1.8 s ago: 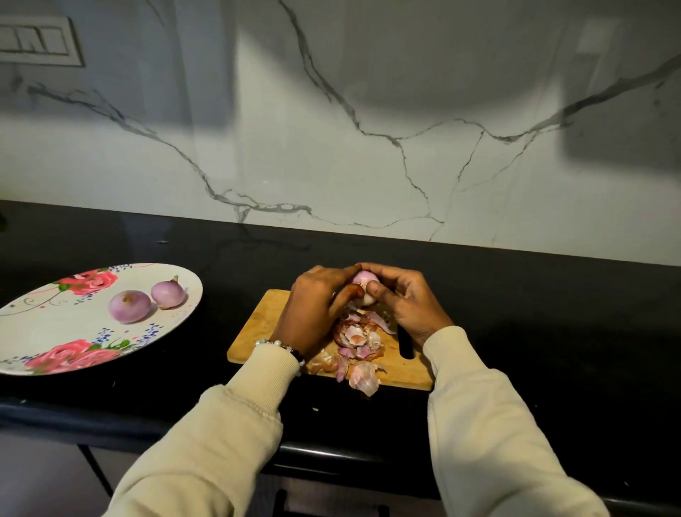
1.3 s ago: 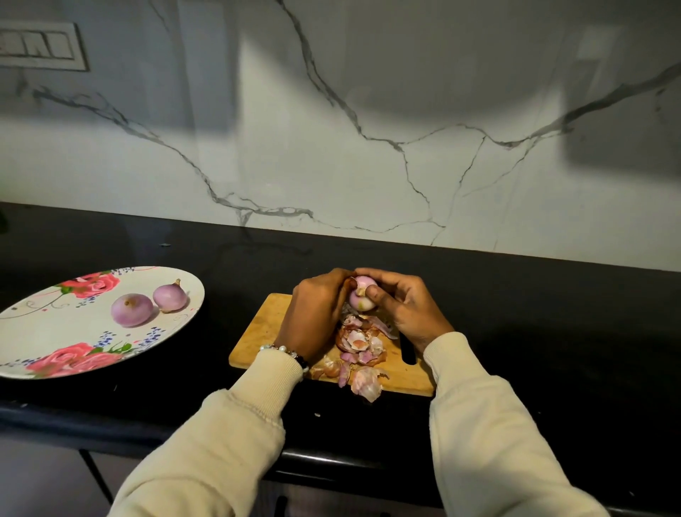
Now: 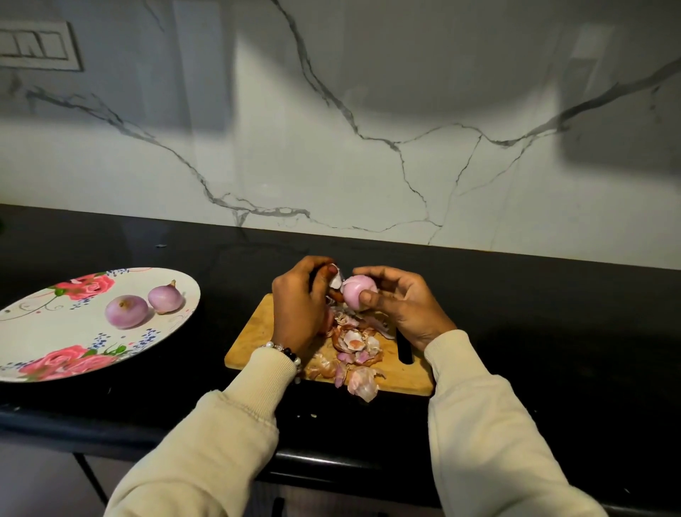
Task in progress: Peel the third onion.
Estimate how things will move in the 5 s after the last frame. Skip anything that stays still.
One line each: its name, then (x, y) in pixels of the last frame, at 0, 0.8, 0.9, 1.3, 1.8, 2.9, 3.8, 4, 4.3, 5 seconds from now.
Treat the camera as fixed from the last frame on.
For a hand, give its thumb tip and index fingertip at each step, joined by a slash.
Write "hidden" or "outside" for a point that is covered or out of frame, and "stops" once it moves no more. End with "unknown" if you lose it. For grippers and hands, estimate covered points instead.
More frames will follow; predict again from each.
small pale pink onion: (360, 292) (364, 293) (364, 294) (365, 300) (360, 298) (364, 296) (371, 288) (380, 279) (387, 275) (368, 281)
left hand: (327, 266)/(331, 258) (353, 282)/(354, 264) (355, 285)/(356, 268) (361, 293)/(358, 279) (345, 281)/(350, 271) (341, 281)/(347, 273) (318, 267)/(323, 251) (319, 265)/(317, 246) (327, 271)/(329, 257) (361, 293)/(356, 264)
right hand: (360, 295)/(355, 272) (368, 285)/(359, 272) (367, 284)/(358, 274) (364, 288)/(355, 279) (362, 292)/(357, 275) (361, 296)/(358, 277) (371, 290)/(370, 274) (379, 279)/(379, 264) (386, 272)/(388, 260) (366, 306)/(374, 262)

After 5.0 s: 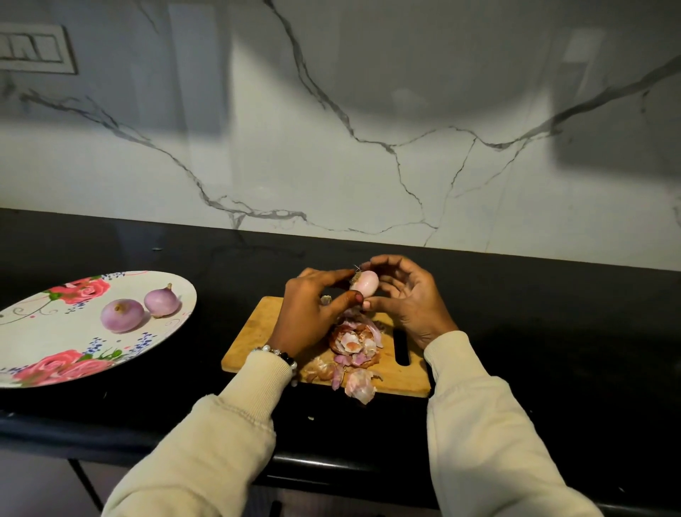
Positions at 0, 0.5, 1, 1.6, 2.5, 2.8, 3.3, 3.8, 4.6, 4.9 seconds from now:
left hand: (358, 295)/(352, 266) (349, 291)/(350, 267) (335, 282)/(344, 280) (310, 273)/(323, 267) (351, 287)/(348, 273) (346, 285)/(345, 285) (335, 275)/(341, 282) (332, 284)/(347, 269) (340, 278)/(345, 286) (326, 270)/(334, 275)
right hand: (362, 308)/(370, 264) (360, 310)/(357, 261) (352, 311)/(349, 272) (363, 301)/(358, 267) (363, 290)/(357, 267) (359, 292)/(354, 268) (359, 291)/(352, 270) (370, 285)/(366, 260) (367, 283)/(354, 267) (377, 275)/(364, 262)

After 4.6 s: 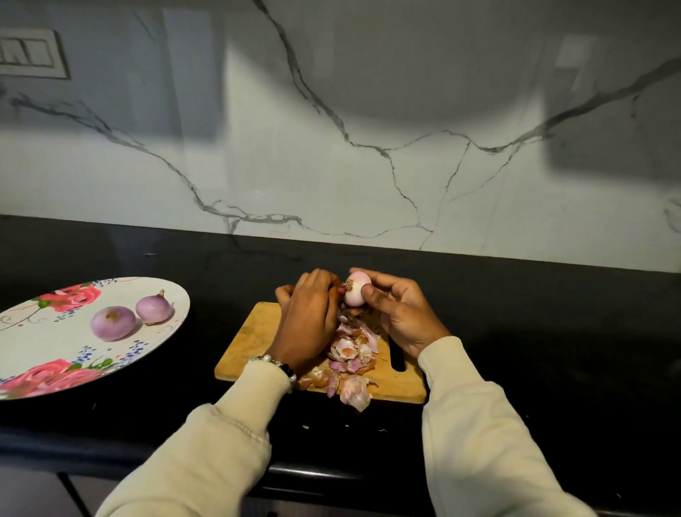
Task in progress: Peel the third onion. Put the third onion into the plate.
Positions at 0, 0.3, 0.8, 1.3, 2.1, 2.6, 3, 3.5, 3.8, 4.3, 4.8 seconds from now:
small pale pink onion: (356, 289) (365, 282) (360, 287) (354, 299) (376, 302) (325, 290) (138, 291) hidden hidden hidden (119, 302)
left hand: (335, 283)/(340, 291) (321, 275)/(329, 280) (340, 291)/(334, 287) (352, 294)/(345, 295) (319, 283)/(325, 262) (222, 312)/(243, 274) (8, 308)/(31, 302) (12, 309)/(29, 302) (26, 310)/(44, 301) (175, 297)/(188, 287) (289, 303)/(296, 300)
right hand: (363, 288)/(349, 272) (373, 279)/(359, 267) (365, 284)/(356, 271) (357, 293)/(347, 285) (361, 314)/(364, 282) (315, 300)/(324, 271) (123, 307)/(134, 279) (87, 303)/(116, 285) (100, 292)/(122, 293) (269, 270)/(266, 260) (300, 348)/(296, 303)

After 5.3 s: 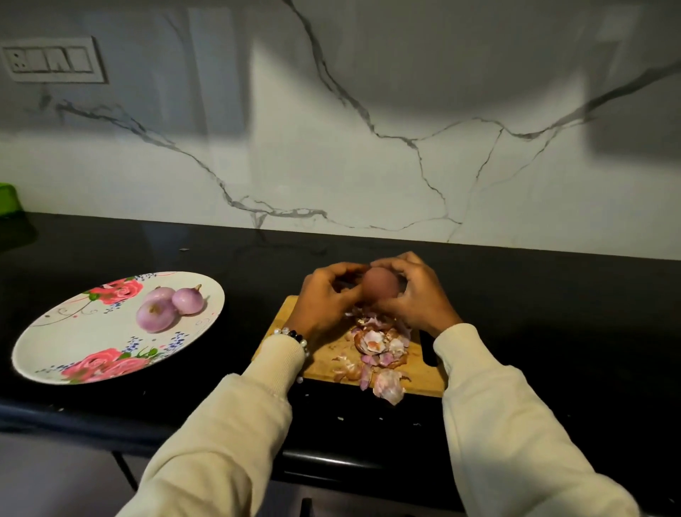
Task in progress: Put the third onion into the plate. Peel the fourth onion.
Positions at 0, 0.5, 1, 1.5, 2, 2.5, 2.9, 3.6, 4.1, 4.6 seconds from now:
reddish-brown onion: (379, 285) (372, 285) (377, 289) (388, 287) (401, 274) (401, 280) (403, 279) (380, 282) (375, 282) (371, 286)
large papery onion skin piece: hidden hidden hidden (362, 279) (348, 300) (351, 299) (336, 276) hidden hidden hidden
left hand: (375, 287)/(370, 269) (365, 294)/(365, 264) (357, 280)/(362, 268) (354, 282)/(355, 276) (336, 286)/(345, 277) (336, 287)/(344, 276) (324, 283)/(330, 281) (359, 282)/(359, 263) (365, 289)/(366, 271) (363, 294)/(361, 272)
right hand: (365, 300)/(370, 266) (370, 303)/(369, 262) (372, 309)/(371, 271) (374, 301)/(383, 275) (404, 260)/(399, 267) (402, 262)/(397, 273) (409, 257)/(399, 273) (383, 294)/(379, 264) (371, 303)/(370, 263) (371, 307)/(370, 267)

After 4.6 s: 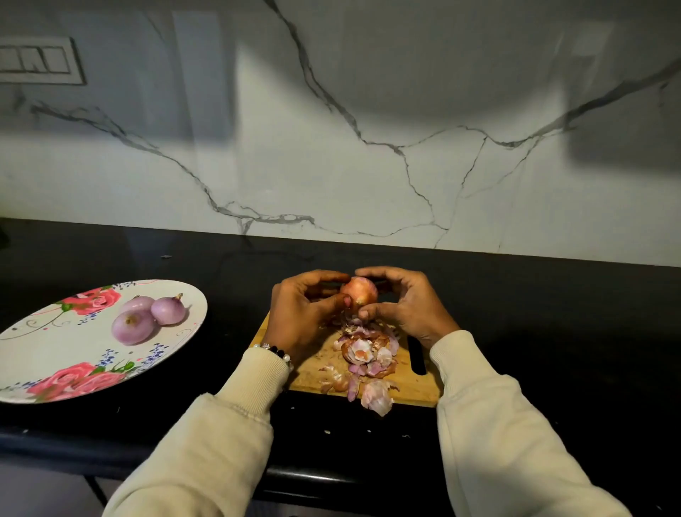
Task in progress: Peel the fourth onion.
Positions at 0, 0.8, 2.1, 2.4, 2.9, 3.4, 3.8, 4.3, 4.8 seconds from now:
left hand: (350, 301)/(348, 280) (343, 298)/(348, 286) (348, 291)/(352, 275) (347, 292)/(347, 285) (345, 285)/(340, 283) (346, 279)/(351, 268) (349, 292)/(351, 285) (347, 295)/(342, 295) (344, 294)/(338, 295)
right hand: (358, 316)/(357, 274) (363, 320)/(358, 273) (365, 294)/(362, 272) (359, 297)/(357, 275) (353, 292)/(352, 268) (357, 293)/(357, 266) (355, 305)/(356, 274) (353, 316)/(355, 271) (351, 316)/(351, 271)

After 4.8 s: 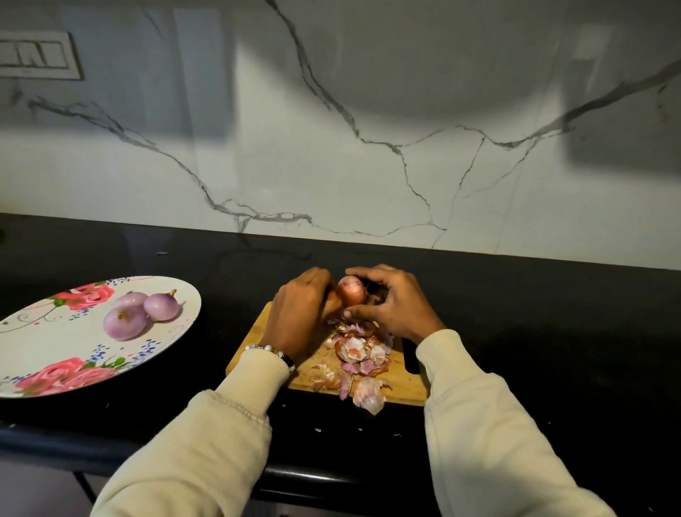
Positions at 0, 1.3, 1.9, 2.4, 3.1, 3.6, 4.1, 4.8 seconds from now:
reddish-brown onion: (350, 292) (352, 296) (355, 285) (353, 295) (347, 299) (358, 273) (352, 282) (344, 279)
left hand: (338, 292)/(332, 293) (343, 300)/(338, 306) (329, 282)/(337, 286) (343, 300)/(339, 300) (332, 301)/(330, 308) (336, 276)/(339, 271) (344, 281)/(341, 267) (328, 290)/(335, 271)
right hand: (345, 314)/(345, 269) (346, 316)/(346, 274) (350, 301)/(352, 265) (347, 314)/(350, 275) (344, 319)/(341, 276) (353, 282)/(356, 260) (338, 306)/(346, 263) (341, 300)/(345, 256)

